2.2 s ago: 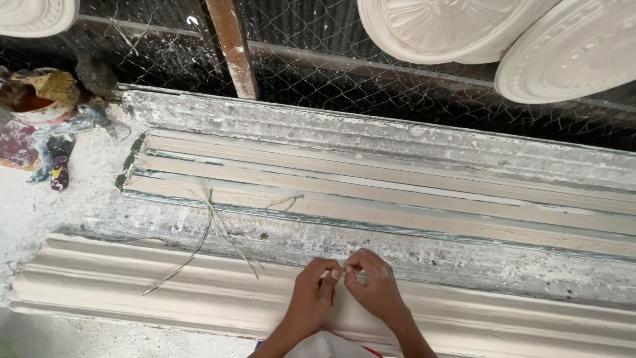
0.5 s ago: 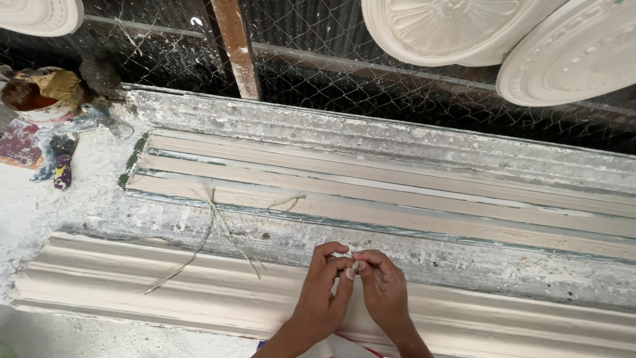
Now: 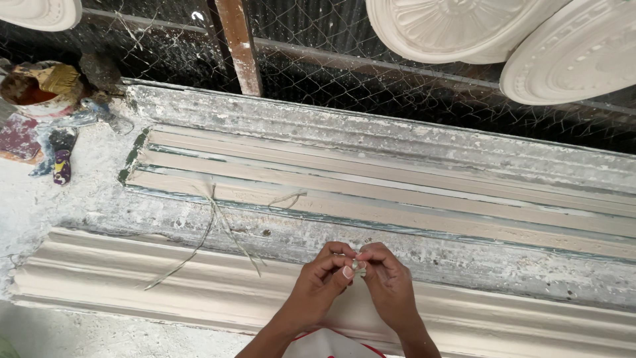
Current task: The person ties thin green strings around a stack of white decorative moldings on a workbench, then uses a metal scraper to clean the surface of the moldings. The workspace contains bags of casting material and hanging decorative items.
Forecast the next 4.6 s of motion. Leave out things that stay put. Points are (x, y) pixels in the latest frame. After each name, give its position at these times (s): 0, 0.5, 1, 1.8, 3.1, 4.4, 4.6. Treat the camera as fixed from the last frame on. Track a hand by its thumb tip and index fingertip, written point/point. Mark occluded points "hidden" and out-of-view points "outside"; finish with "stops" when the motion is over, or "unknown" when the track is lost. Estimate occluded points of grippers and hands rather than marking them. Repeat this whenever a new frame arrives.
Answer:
thin green string: (358, 267) (351, 260) (353, 261) (350, 262) (364, 278) (351, 272) (339, 272)
left hand: (352, 271)/(360, 272) (348, 261)/(353, 264) (350, 264)/(351, 260) (339, 260)/(344, 263) (352, 303)/(367, 312) (346, 295)/(343, 297) (335, 270)/(334, 265)
right hand: (360, 266)/(358, 259) (355, 259)/(355, 256) (358, 253)/(356, 254) (354, 259)/(347, 254) (379, 256)/(376, 254) (365, 257)/(365, 260) (359, 267)/(363, 270)

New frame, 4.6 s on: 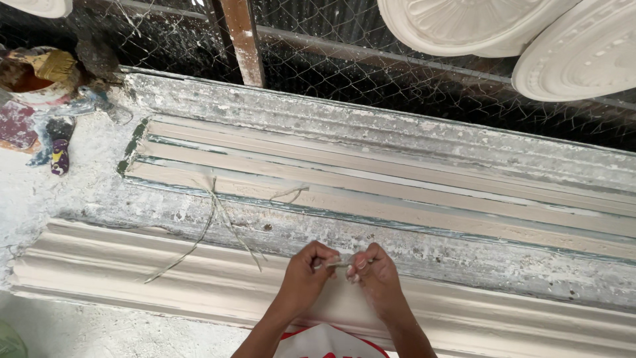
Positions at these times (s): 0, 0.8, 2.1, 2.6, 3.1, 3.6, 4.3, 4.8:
thin green string: (340, 265) (354, 268) (343, 252) (354, 265) (311, 256) (351, 267) (328, 254) (351, 267)
left hand: (336, 263)/(335, 258) (346, 282)/(350, 277) (311, 241)/(325, 245) (347, 285)/(346, 286) (300, 224)/(295, 222) (333, 281)/(338, 283) (314, 238)/(306, 226) (329, 270)/(329, 275)
right hand: (360, 260)/(364, 263) (368, 258)/(371, 259) (368, 257)/(375, 259) (365, 248)/(367, 251) (334, 278)/(337, 278) (366, 258)/(371, 257) (348, 271)/(352, 273) (380, 255)/(380, 257)

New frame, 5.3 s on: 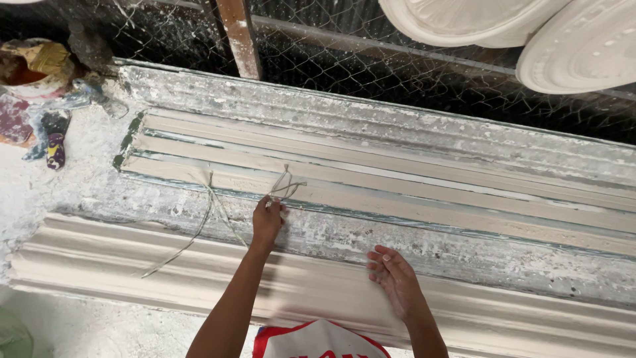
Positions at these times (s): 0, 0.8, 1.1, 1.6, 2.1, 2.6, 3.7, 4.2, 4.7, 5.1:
thin green string: (226, 218) (227, 214) (255, 217) (336, 259) (354, 265) (368, 274) (367, 278) (392, 258) (361, 285) (361, 288)
left hand: (277, 200)/(273, 195) (240, 235)/(231, 229) (263, 235)/(257, 229) (322, 277)/(319, 271) (334, 288)/(330, 281) (345, 254)/(345, 245) (358, 236)/(366, 235) (376, 307)/(377, 288) (346, 256)/(347, 259) (340, 251)/(346, 266)
right hand: (386, 256)/(377, 249) (362, 263)/(353, 259) (358, 264)/(350, 260) (347, 233)/(336, 230) (381, 222)/(369, 231) (383, 232)/(367, 240) (369, 244)/(362, 263) (399, 218)/(396, 233) (385, 233)/(377, 241) (382, 236)/(369, 246)

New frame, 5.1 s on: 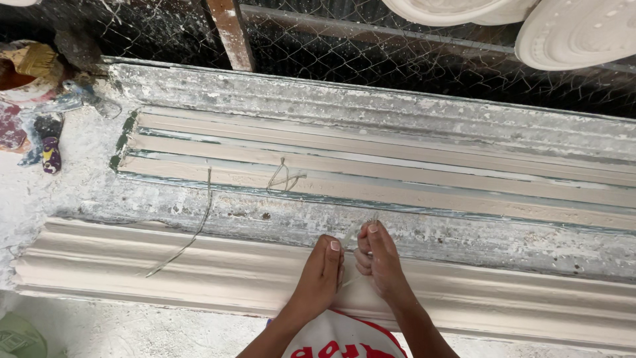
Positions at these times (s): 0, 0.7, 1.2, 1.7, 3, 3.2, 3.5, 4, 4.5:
thin green string: (349, 279) (352, 237) (344, 248) (334, 251) (347, 224) (346, 226) (347, 237) (347, 248) (352, 257)
left hand: (334, 244)/(341, 258) (346, 244)/(349, 247) (329, 250)/(346, 236) (317, 249)/(321, 241) (339, 259)/(338, 255) (340, 258)/(338, 251) (346, 275)/(350, 266) (351, 281)/(354, 275) (340, 268)/(346, 260)
right hand: (376, 227)/(363, 238) (360, 232)/(342, 233) (345, 248)/(343, 253) (342, 263)/(341, 271) (341, 237)/(334, 245) (341, 241)/(334, 242) (353, 257)/(344, 257) (358, 272)/(351, 271) (352, 260)/(347, 262)

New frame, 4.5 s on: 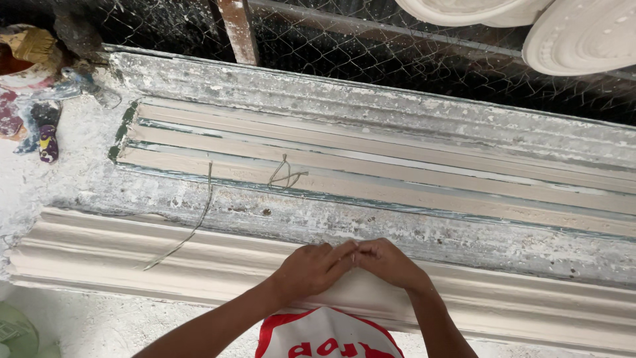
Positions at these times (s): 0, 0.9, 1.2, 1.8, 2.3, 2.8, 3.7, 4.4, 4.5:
thin green string: (355, 257) (363, 263) (349, 260) (288, 248) (269, 236) (269, 236) (271, 233) (270, 242) (270, 243)
left hand: (343, 267)/(349, 259) (352, 256)/(345, 249) (339, 259)/(342, 259) (274, 248)/(282, 246) (256, 234)/(264, 239) (258, 239)/(263, 237) (256, 239)/(261, 232) (246, 239)/(242, 256) (241, 235)/(238, 256)
right hand: (354, 259)/(349, 261) (362, 259)/(377, 261) (350, 260)/(364, 263) (300, 251)/(300, 248) (271, 250)/(269, 233) (277, 238)/(277, 236) (299, 223)/(296, 219) (295, 238)/(293, 252) (297, 238)/(297, 252)

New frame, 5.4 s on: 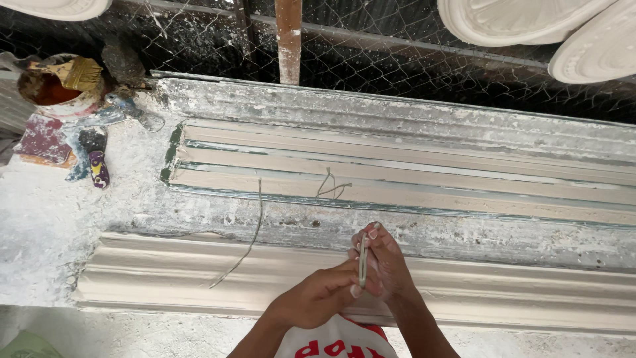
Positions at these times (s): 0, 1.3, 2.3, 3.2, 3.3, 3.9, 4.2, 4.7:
thin green string: (363, 261) (334, 245) (332, 248) (365, 231) (359, 228) (316, 183) stops
thin green string: (253, 242) (253, 242) (253, 242) (253, 242) (253, 242) (257, 233) (259, 239) (352, 227)
left hand: (350, 294)/(365, 295) (318, 231)/(320, 226) (316, 222)/(310, 224) (350, 229)/(349, 228) (341, 221)/(343, 224) (278, 214)/(263, 204) (269, 208)/(262, 207) (353, 233)/(357, 231)
right hand: (374, 233)/(370, 236) (360, 248)/(363, 251) (345, 267)/(351, 268) (386, 233)/(384, 235) (388, 231)/(382, 229) (379, 243)/(372, 238) (364, 251)/(357, 248) (365, 222)/(351, 224)

